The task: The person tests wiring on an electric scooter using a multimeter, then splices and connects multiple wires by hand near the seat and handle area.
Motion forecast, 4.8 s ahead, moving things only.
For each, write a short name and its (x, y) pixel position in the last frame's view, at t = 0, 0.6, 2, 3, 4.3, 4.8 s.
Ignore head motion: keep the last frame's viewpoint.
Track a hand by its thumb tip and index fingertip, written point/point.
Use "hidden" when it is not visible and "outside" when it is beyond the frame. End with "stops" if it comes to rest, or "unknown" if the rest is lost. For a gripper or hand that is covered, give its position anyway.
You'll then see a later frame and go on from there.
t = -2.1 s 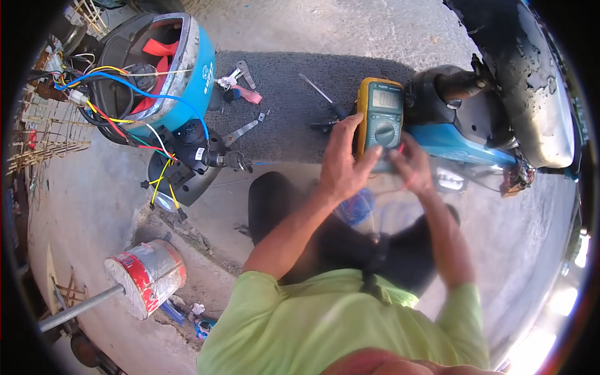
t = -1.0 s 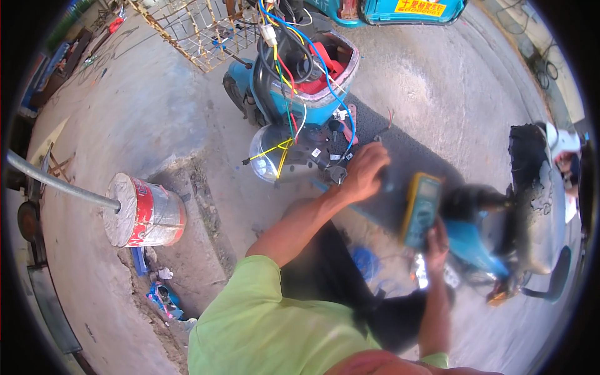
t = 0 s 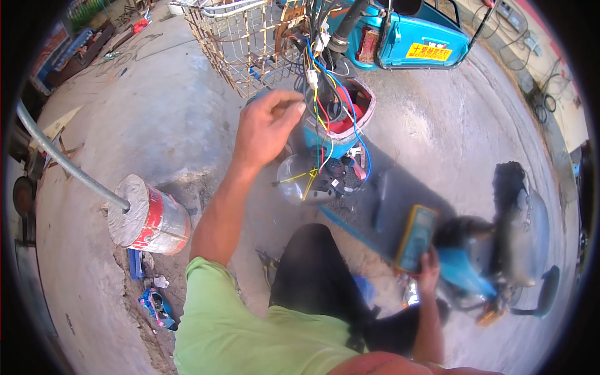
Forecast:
test probe with red lead: hidden hidden hidden hidden (466, 282) (429, 305)
bundle of coloured wires with white connectors: (322, 108) (326, 103) (291, 101) (287, 100) (290, 107) (290, 107)
left hand: (302, 109)/(299, 101) (330, 52)/(310, 40) (299, 48)/(297, 39) (273, 98)/(277, 91) (365, 291)/(364, 288) (395, 268)/(393, 271)
right hand: (424, 255)/(427, 245) (424, 255)/(426, 245) (423, 255)/(424, 245) (441, 252)/(438, 243) (461, 265)/(431, 270) (429, 296)/(420, 286)

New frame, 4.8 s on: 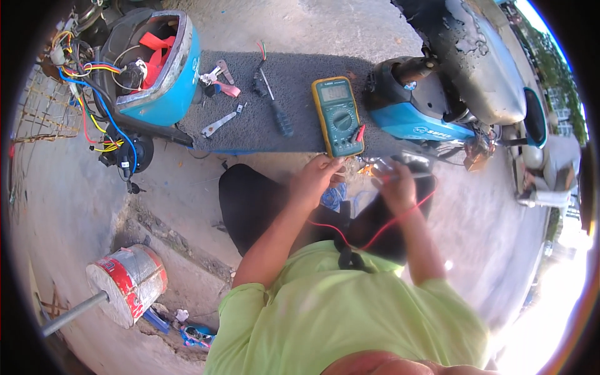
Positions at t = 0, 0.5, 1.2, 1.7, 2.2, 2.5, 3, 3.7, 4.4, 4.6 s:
yellow and green multimeter: (338, 116) (332, 116) (324, 118) stops
test probe with red lead: (403, 174) (410, 187) (401, 216) (399, 212) (399, 211) (399, 210) (399, 212) (366, 226) (435, 214) (460, 195)
left hand: (339, 159)/(340, 161) (315, 146)/(320, 149) (303, 151)/(310, 153) (306, 161)/(303, 157) (321, 127)/(325, 117) (320, 125)/(327, 120) (325, 125)/(326, 119) (376, 174)/(378, 166) (371, 160)/(376, 155) (366, 159)/(371, 155)
right hand: (397, 166)/(382, 159) (407, 172)/(394, 165) (395, 206)/(377, 194) (392, 203)/(374, 193) (390, 201)/(371, 194) (389, 200)/(370, 194) (388, 202)/(371, 195) (350, 219)/(345, 205) (427, 196)/(419, 186) (459, 184)/(456, 175)

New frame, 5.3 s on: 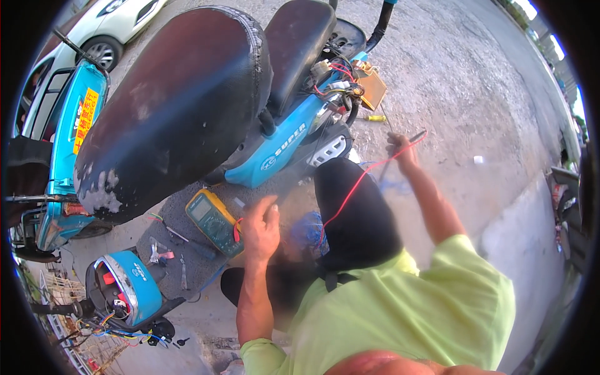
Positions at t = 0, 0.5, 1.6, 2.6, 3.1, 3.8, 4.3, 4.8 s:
test probe with red lead: (411, 142) (407, 162) (339, 217) (331, 237) (327, 246) (156, 280) (107, 284) (108, 284)
test probe with black lead: hidden (271, 235) (243, 287) (191, 301) (218, 334) (161, 345) (153, 345) (150, 338)
left hand: (274, 209)/(274, 200) (269, 237)/(271, 230) (255, 285)/(253, 276) (189, 305)/(182, 283) (205, 334)/(196, 326) (166, 350)/(156, 344) (150, 346)/(148, 341) (149, 336)/(139, 332)
right hand: (399, 136)/(389, 134) (398, 161)/(389, 162) (313, 237)/(305, 237) (343, 273)/(346, 265) (320, 264)/(336, 262) (144, 282)/(158, 281) (106, 296)/(110, 291) (110, 298)/(108, 292)

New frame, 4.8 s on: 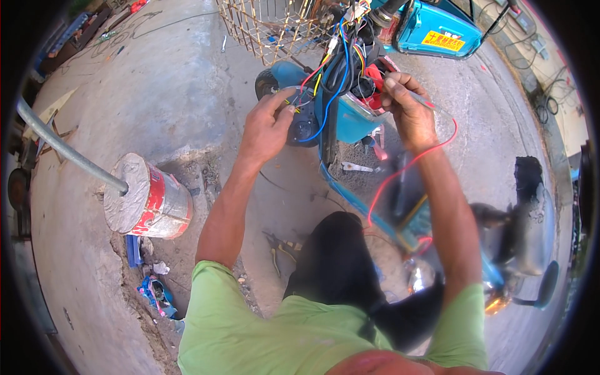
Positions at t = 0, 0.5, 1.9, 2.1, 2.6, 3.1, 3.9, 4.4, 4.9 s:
test probe with red lead: (411, 94) (408, 95) (402, 63) (401, 62) (408, 62) (412, 64) (359, 74) (330, 57) (338, 41)
bundle of coloured wires with white connectors: (323, 75) (323, 74) (327, 71) (325, 69) (324, 68) (325, 69) (309, 84) stops
right hand: (389, 84)/(385, 79) (388, 87)/(380, 81) (383, 52)/(378, 47) (381, 50)/(377, 47) (386, 52)/(383, 45) (392, 54)/(387, 49) (329, 79)/(323, 66) (311, 65)/(301, 55) (307, 48)/(300, 38)

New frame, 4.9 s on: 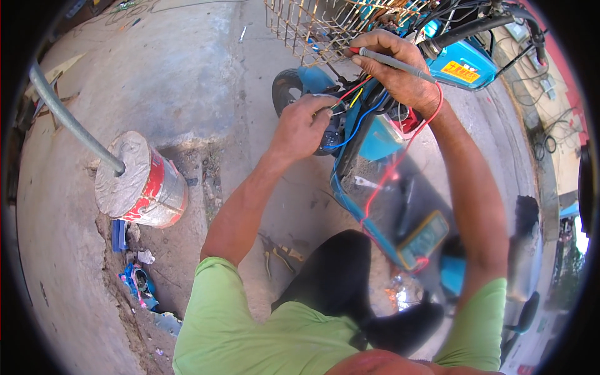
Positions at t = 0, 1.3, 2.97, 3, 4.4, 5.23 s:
test probe with red lead: (390, 62) (388, 70) (398, 79) (400, 79) (425, 95) (433, 94)
test probe with black lead: (322, 111) (302, 104) (318, 106) (320, 105) (318, 120) (310, 117)
left hand: (327, 111)/(334, 102) (318, 95)/(315, 82) (344, 61)/(344, 65) (345, 62)/(345, 66) (333, 58)/(343, 73) (310, 105)/(321, 101)
right hand: (359, 61)/(353, 49) (352, 70)/(349, 60) (365, 75)/(359, 64) (367, 76)/(360, 65) (384, 74)/(393, 70) (388, 71)/(398, 66)

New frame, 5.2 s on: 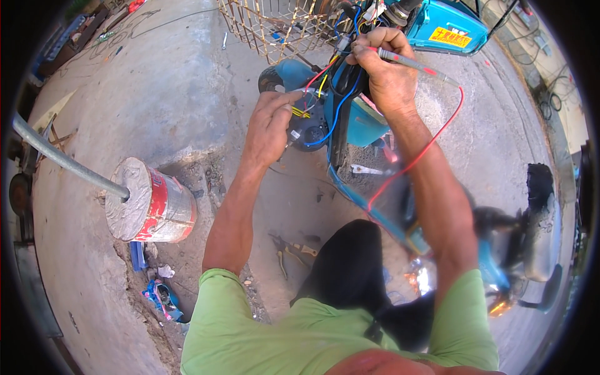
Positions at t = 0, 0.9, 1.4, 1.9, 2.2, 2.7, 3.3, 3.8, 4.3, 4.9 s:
test probe with red lead: (409, 63) hidden hidden hidden hidden hidden hidden hidden (382, 158) (420, 280)
test probe with black lead: (286, 114) (271, 103) (281, 102) (277, 105) (286, 104) (301, 116) (282, 106) (288, 102) (264, 204) (338, 218)
bundle of coloured wires with white connectors: (328, 75) (322, 84) (321, 82) (327, 101) (324, 93) (329, 86) (318, 84) (338, 87) (338, 96) (338, 96)
left hand: (282, 102)/(295, 95) (281, 98)/(289, 88) (283, 94)/(290, 84) (282, 99)/(289, 88) (289, 99)/(296, 91) (307, 107)/(309, 93) (289, 92)/(294, 86) (291, 95)/(296, 88) (270, 180)/(273, 169) (349, 199)/(353, 191)
right hand: (352, 49)/(363, 42) (343, 35)/(353, 24) unknown

